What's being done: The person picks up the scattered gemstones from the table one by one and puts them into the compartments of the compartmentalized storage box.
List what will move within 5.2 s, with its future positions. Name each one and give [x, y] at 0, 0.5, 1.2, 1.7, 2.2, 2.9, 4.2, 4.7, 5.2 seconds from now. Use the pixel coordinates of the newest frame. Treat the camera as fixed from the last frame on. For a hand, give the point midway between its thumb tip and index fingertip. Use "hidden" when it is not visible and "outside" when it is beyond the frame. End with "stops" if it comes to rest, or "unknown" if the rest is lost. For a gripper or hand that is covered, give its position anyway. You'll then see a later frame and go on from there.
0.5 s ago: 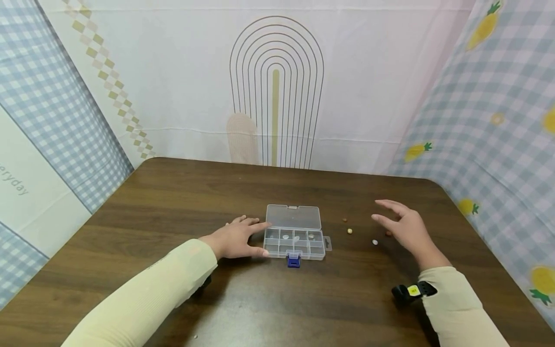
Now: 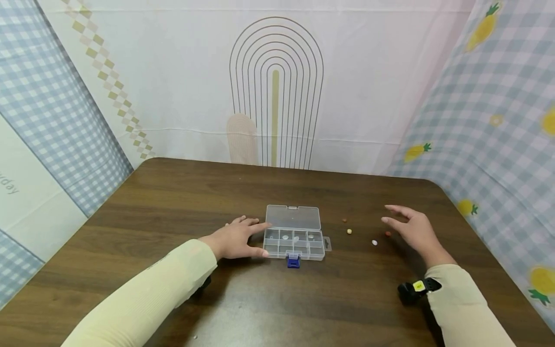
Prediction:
right hand: [385, 212] [393, 215] [398, 226] [401, 231] [401, 231] [401, 232] [373, 215] [356, 215] [335, 218]

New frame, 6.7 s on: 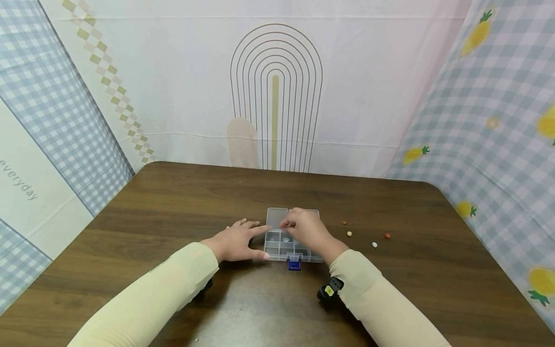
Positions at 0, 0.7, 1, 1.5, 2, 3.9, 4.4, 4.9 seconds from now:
right hand: [284, 230] [275, 233] [274, 236] [270, 231] [280, 226] [348, 207] [365, 207] [374, 211]

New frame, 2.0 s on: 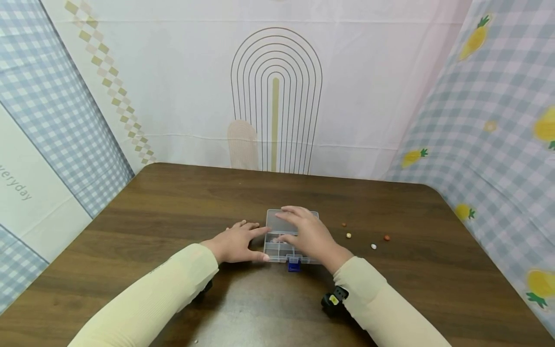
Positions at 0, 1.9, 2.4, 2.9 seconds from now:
right hand: [279, 227] [348, 208] [364, 209] [373, 213]

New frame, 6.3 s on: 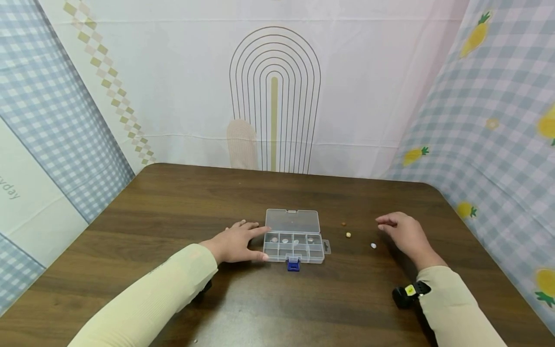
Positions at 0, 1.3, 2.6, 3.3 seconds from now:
right hand: [379, 224] [351, 223] [326, 243] [319, 249]

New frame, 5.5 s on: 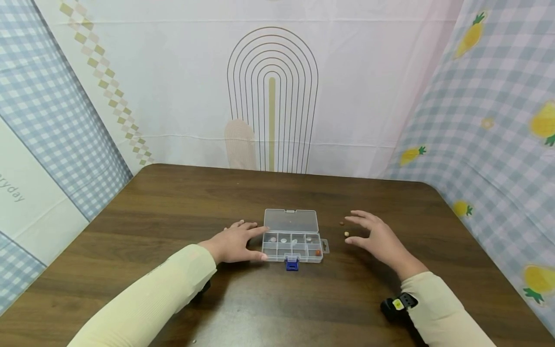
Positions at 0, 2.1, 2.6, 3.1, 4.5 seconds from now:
white gemstone: [371, 244] [371, 244] [371, 244] [372, 244] [355, 233]
right hand: [348, 228] [369, 241] [370, 243] [369, 244] [355, 232]

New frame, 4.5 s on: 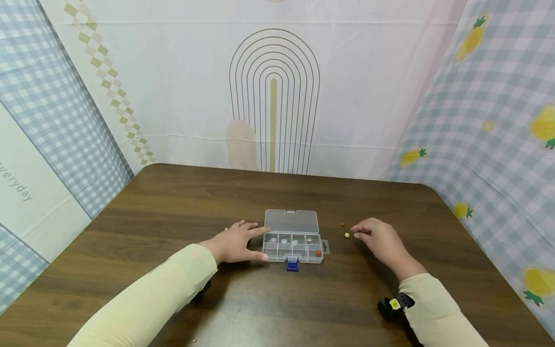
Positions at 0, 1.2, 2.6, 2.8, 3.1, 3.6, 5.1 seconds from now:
white gemstone: [356, 234] hidden hidden hidden hidden hidden [302, 256]
right hand: [355, 233] [335, 232] [305, 246] [303, 247] [302, 249] [299, 250] [320, 226]

